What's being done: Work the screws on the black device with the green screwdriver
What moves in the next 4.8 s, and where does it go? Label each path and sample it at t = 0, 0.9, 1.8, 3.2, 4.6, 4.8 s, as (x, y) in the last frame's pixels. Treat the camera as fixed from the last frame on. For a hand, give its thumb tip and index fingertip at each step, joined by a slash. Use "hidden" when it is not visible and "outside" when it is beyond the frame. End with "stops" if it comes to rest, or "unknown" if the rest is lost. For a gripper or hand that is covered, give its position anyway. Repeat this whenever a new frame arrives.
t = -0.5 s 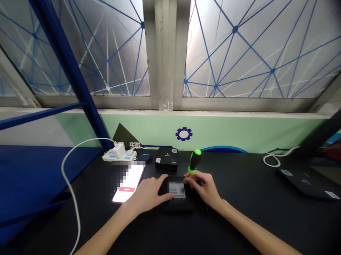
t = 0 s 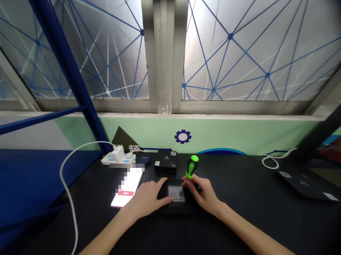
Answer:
left hand: (172, 197)/(167, 179) (165, 187)/(167, 178) stops

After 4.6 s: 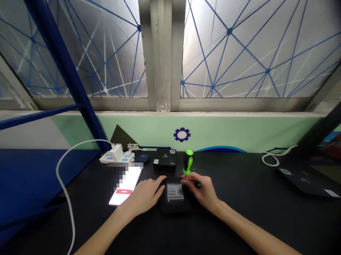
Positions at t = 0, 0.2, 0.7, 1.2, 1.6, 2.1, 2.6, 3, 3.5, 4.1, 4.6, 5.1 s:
black box device with white label: (175, 195) (175, 195) (175, 195) (175, 195) (175, 195) (175, 195) (176, 194) (176, 193) (178, 188) (176, 180) (175, 191) (174, 190)
bright green and black screwdriver: (188, 166) (189, 165) (187, 165) (204, 154) (202, 169) (202, 177) (199, 167) stops
left hand: (164, 185)/(166, 177) (164, 185)/(166, 176) (164, 185)/(166, 177) (168, 190)/(165, 176) (168, 190)/(165, 178) (168, 190)/(165, 177) (168, 187)/(165, 177) (168, 184)/(164, 176) (168, 181)/(165, 174) (167, 183)/(163, 178) (169, 209)/(169, 178) (170, 211)/(169, 175)
right hand: (185, 181)/(185, 183) (185, 180)/(185, 181) (186, 181)/(184, 182) (201, 166)/(205, 176) (205, 172)/(210, 180) (209, 186)/(212, 190) (186, 184)/(187, 180) (180, 213)/(179, 178) (183, 205)/(182, 178) (191, 183)/(186, 174) (196, 205)/(188, 196) (189, 203)/(186, 192)

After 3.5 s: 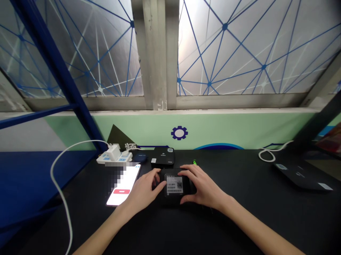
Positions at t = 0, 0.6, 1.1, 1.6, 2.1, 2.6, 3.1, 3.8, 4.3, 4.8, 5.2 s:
black box device with white label: (175, 187) (173, 179) (172, 190) (171, 189) (172, 190) (170, 187) (171, 186) (176, 174) (183, 186) (187, 188) (183, 193)
left hand: (165, 180)/(163, 173) (164, 182)/(160, 177) (167, 207)/(167, 176) (167, 209)/(167, 174) (171, 194)/(168, 173) (168, 205)/(166, 175) (165, 202)/(167, 176) (164, 179)/(166, 169) (162, 191)/(165, 186) (167, 190)/(168, 193) (159, 185)/(160, 189)
right hand: (180, 203)/(179, 176) (188, 181)/(183, 173) (193, 202)/(186, 194) (186, 201)/(184, 190) (189, 178)/(185, 178) (188, 181)/(186, 180) (187, 201)/(177, 182) (187, 174)/(187, 173) (191, 166)/(192, 171) (191, 168)/(195, 173) (188, 174)/(191, 181)

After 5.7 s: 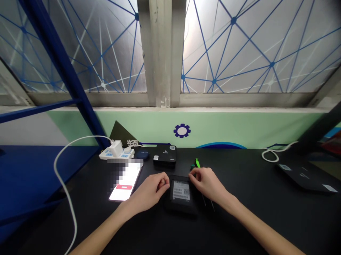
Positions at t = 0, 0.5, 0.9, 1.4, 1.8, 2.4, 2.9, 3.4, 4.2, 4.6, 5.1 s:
bright green and black screwdriver: (198, 164) (198, 164) (198, 164) (198, 164) (198, 164) (198, 164) (199, 170) (202, 156) (198, 168) (197, 170) (199, 173)
left hand: (169, 184)/(166, 190) (175, 195)/(171, 198) (175, 199)/(170, 202) (165, 186)/(161, 190) (162, 186)/(157, 191) (163, 186)/(158, 191) (166, 182)/(167, 170) (175, 215)/(174, 175) (174, 218)/(175, 174) stops
right hand: (191, 175)/(191, 181) (192, 171)/(193, 179) (192, 171)/(193, 178) (185, 195)/(184, 196) (183, 205)/(175, 206) (186, 188)/(185, 192) (200, 171)/(206, 175) (202, 155)/(204, 158) (194, 169)/(198, 167) (194, 171)/(197, 169) (197, 175)/(199, 171)

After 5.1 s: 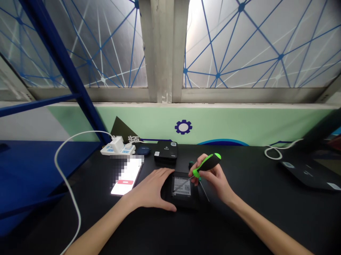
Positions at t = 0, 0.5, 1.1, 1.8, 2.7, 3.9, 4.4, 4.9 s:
black box device with white label: (182, 189) (182, 189) (182, 189) (180, 185) (178, 180) (178, 179) (179, 180) (180, 182)
bright green and black screwdriver: (201, 169) (203, 171) (206, 172) (225, 167) (224, 167) (225, 165) stops
tiny silver screw: (174, 193) hidden hidden (180, 171) (183, 172) (186, 169) (187, 171) (188, 173)
left hand: (176, 212)/(176, 170) (176, 213)/(176, 170) (176, 214)/(176, 170) (173, 206)/(174, 165) (174, 198)/(172, 163) (174, 198)/(171, 161) (174, 198)/(173, 160) (174, 202)/(174, 161)
right hand: (198, 171)/(201, 167) (199, 176)/(201, 171) (204, 175)/(203, 174) (227, 159)/(224, 167) (222, 159)/(223, 169) (220, 156)/(223, 166) (221, 157)/(224, 168) (222, 156)/(226, 167)

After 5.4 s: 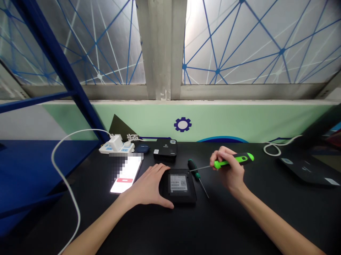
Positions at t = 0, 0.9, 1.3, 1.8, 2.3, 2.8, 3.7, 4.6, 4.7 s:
bright green and black screwdriver: (226, 162) (227, 161) (227, 160) (232, 160) (227, 162) (222, 164) stops
left hand: (174, 209)/(173, 170) (175, 201)/(171, 164) (174, 200)/(171, 168) (175, 195)/(169, 161) (176, 198)/(171, 164) (176, 198)/(172, 169) (162, 160)/(153, 171) (164, 173)/(146, 177) (162, 175)/(145, 177)
right hand: (219, 153)/(223, 164) (222, 151)/(225, 161) (221, 151)/(225, 162) (227, 151)/(230, 161) (220, 151)/(224, 162) (214, 153)/(218, 165) (211, 154)/(215, 166) stops

